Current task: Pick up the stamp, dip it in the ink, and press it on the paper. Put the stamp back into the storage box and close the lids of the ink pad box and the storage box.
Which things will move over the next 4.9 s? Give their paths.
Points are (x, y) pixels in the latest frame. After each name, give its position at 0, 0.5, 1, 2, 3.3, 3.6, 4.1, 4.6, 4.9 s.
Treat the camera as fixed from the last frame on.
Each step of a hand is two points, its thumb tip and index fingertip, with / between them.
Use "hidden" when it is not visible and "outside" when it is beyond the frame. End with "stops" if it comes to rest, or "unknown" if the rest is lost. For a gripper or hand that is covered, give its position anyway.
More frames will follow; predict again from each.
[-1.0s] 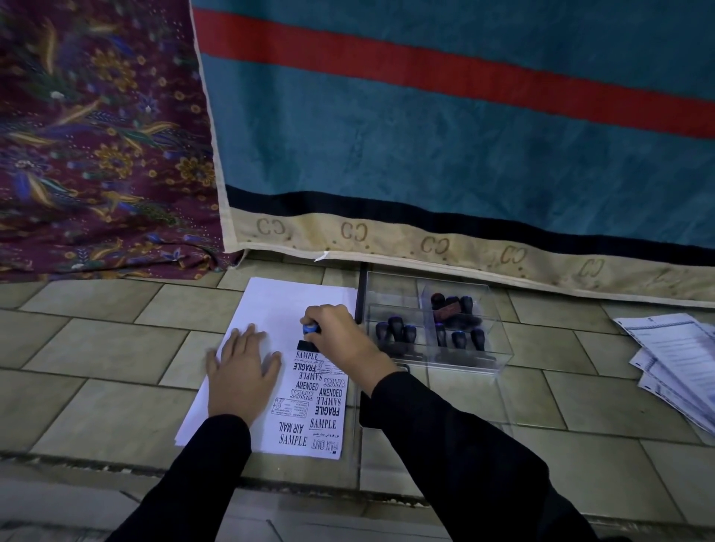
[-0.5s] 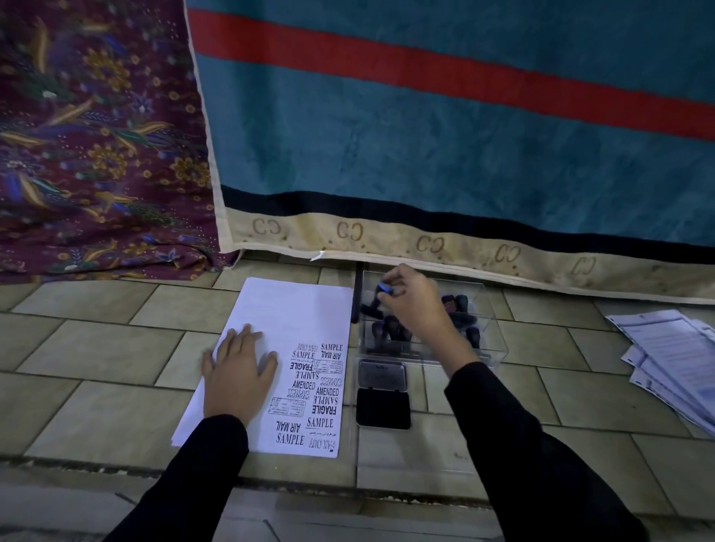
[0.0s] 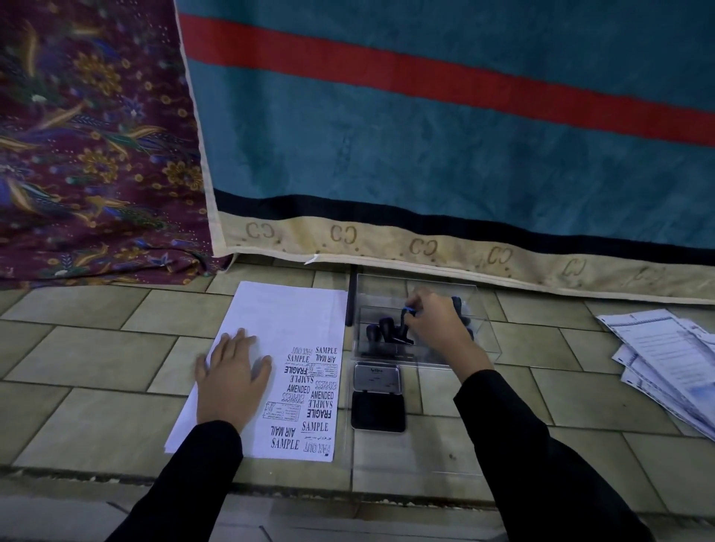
ink pad with white hinged lid: (379, 408) (379, 408) (379, 408) (378, 407) (374, 405) (382, 327) (387, 286) (381, 300) (380, 303)
left hand: (264, 357)/(252, 338) (265, 358)/(252, 338) (258, 350)/(250, 335) (374, 429)/(348, 348) (315, 352)/(307, 336) stops
right hand: (407, 313)/(408, 306) (410, 318)/(407, 314) (413, 322)/(409, 313) (402, 367)/(403, 364) (385, 415)/(373, 387) (384, 349)/(383, 315) (395, 300)/(390, 283) (387, 310)/(385, 298) (391, 308)/(383, 301)

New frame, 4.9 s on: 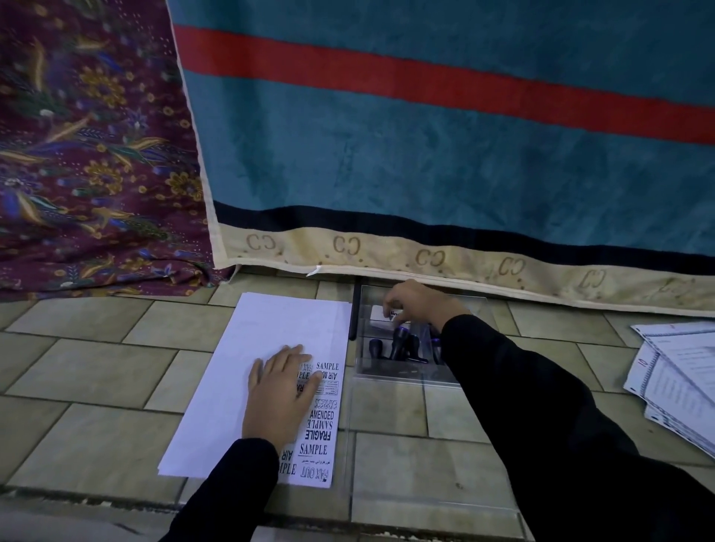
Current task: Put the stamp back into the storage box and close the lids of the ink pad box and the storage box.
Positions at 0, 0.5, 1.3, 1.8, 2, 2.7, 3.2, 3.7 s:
ink pad with white hinged lid: (385, 316) (392, 319) (392, 319) (392, 319) (392, 319) (392, 319) (393, 321) (392, 354)
clear plastic compartment storage box: (423, 339) (423, 339) (423, 339) (423, 339) (423, 339) (429, 337) (431, 342) (433, 384)
clear plastic storage box lid: (429, 447) (429, 447) (432, 335) (430, 321) (430, 323) (428, 325) (429, 329) (430, 370)
left hand: (316, 370)/(312, 356) (320, 352)/(321, 348) (347, 338)/(339, 344) (358, 327)/(360, 320) (360, 330)/(361, 326) (365, 333)/(361, 309) (362, 329)/(359, 306) (351, 368)/(356, 344)
right hand: (397, 322)/(389, 314) (475, 384)/(497, 384) (520, 361)/(516, 364) (495, 328)/(492, 328) (495, 327)/(493, 326) (499, 331)/(494, 330) (500, 338)/(495, 340) (509, 374)/(503, 377)

